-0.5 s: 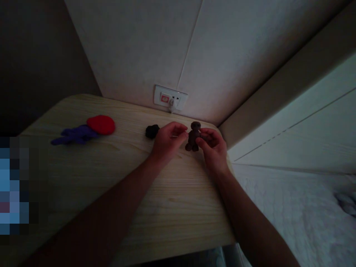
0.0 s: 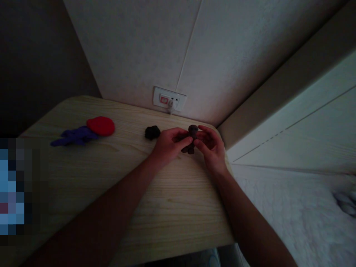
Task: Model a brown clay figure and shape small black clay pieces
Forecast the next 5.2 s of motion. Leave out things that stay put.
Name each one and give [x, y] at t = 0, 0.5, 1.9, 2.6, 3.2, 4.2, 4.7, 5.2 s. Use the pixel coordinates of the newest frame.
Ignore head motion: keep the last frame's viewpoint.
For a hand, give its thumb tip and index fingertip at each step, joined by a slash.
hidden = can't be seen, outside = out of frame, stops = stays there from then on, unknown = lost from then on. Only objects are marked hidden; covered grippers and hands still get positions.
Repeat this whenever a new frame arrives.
brown clay figure: [191, 139] [189, 140] [194, 129] [199, 117] [197, 117] [201, 116] stops
black clay piece: [152, 133] [152, 133] [152, 133] [152, 133] [152, 133] [153, 131] [171, 130] [169, 133]
left hand: [195, 139]/[193, 137] [183, 127]/[184, 130] [194, 132]/[186, 123] [184, 120]/[182, 114] [183, 123]/[183, 117] [150, 133]/[152, 127] [163, 132]/[167, 130] [162, 130]/[165, 133]
right hand: [194, 141]/[200, 127] [192, 141]/[196, 130] [196, 133]/[198, 124] unknown

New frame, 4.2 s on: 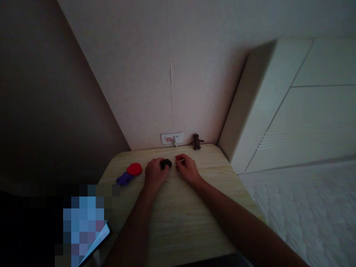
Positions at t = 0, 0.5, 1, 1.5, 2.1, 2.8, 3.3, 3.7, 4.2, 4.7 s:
black clay piece: [166, 163] [177, 160] [177, 161] [178, 160] [176, 162] [172, 159] [174, 161] [175, 162] [173, 161] [177, 160]
left hand: [165, 165]/[165, 160] [173, 162]/[176, 160] [172, 161]/[175, 162] [178, 161]/[177, 160] [179, 165]/[178, 164] [175, 161]/[170, 158] [173, 162]/[174, 160] [175, 162]/[175, 160] [173, 161]/[171, 155] [174, 162]/[176, 161]

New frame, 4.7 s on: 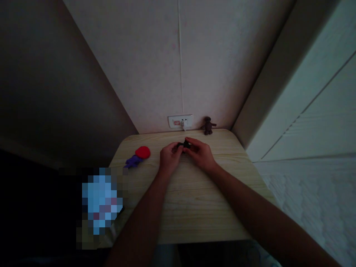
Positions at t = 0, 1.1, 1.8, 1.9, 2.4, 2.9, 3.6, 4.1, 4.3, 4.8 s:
left hand: [183, 146]/[184, 146] [184, 146]/[179, 136] [185, 145]/[183, 144] [184, 143]/[184, 144] [187, 146]/[185, 143] [184, 146]/[178, 139] [184, 147]/[179, 140] [185, 144]/[181, 140] [185, 144]/[181, 142] [183, 145]/[177, 140]
right hand: [183, 150]/[183, 140] [183, 149]/[185, 139] [185, 147]/[185, 146] [186, 145]/[185, 146] [186, 144]/[186, 143] [186, 143]/[187, 147] [183, 150]/[187, 145] [183, 148]/[184, 142] stops

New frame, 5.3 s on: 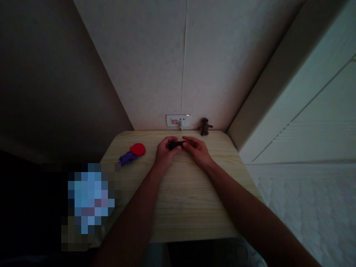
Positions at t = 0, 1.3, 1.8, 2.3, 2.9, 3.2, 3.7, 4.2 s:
left hand: [181, 147]/[177, 140] [181, 143]/[180, 143] [183, 143]/[181, 147] [183, 146]/[181, 146] [183, 145]/[180, 147] [182, 145]/[180, 147] [177, 148]/[178, 146] [171, 146]/[174, 145]
right hand: [183, 144]/[182, 138] [180, 148]/[181, 145] [180, 149]/[179, 144] [179, 149]/[180, 148] [180, 150]/[178, 146] [179, 148]/[181, 147] [193, 135]/[189, 141] [197, 132]/[193, 144]

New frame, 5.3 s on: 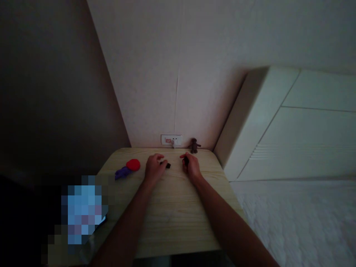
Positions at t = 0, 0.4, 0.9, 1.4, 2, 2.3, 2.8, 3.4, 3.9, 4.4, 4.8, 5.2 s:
black clay piece: [186, 160] [181, 157] [180, 159] [183, 159] [173, 159] [175, 157] stops
left hand: [164, 160]/[163, 157] [170, 164]/[171, 160] [166, 164]/[167, 160] [166, 164]/[167, 160] [170, 154]/[173, 153] [175, 157]/[176, 154] [175, 161]/[177, 159] [175, 163]/[177, 159] [175, 162]/[175, 157] [176, 162]/[174, 156] [173, 161]/[176, 158] [174, 158]/[173, 158]
right hand: [185, 152]/[182, 158] [181, 158]/[182, 155] [180, 158]/[178, 157] [180, 161]/[184, 160] [173, 160]/[174, 156] [175, 158]/[174, 156] [175, 160]/[174, 158] [176, 161]/[176, 160] stops

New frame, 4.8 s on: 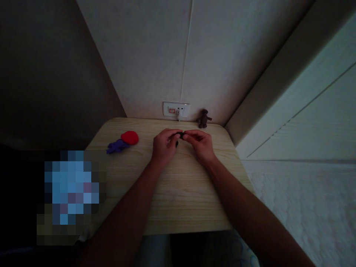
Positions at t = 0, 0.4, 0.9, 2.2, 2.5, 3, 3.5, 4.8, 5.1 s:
left hand: [178, 135]/[182, 132] [180, 131]/[178, 131] [182, 132]/[183, 140] [185, 135]/[184, 128] [182, 132]/[181, 131] [185, 133]/[182, 128] [179, 134]/[181, 134] [182, 132]/[179, 129] [183, 131]/[178, 128]

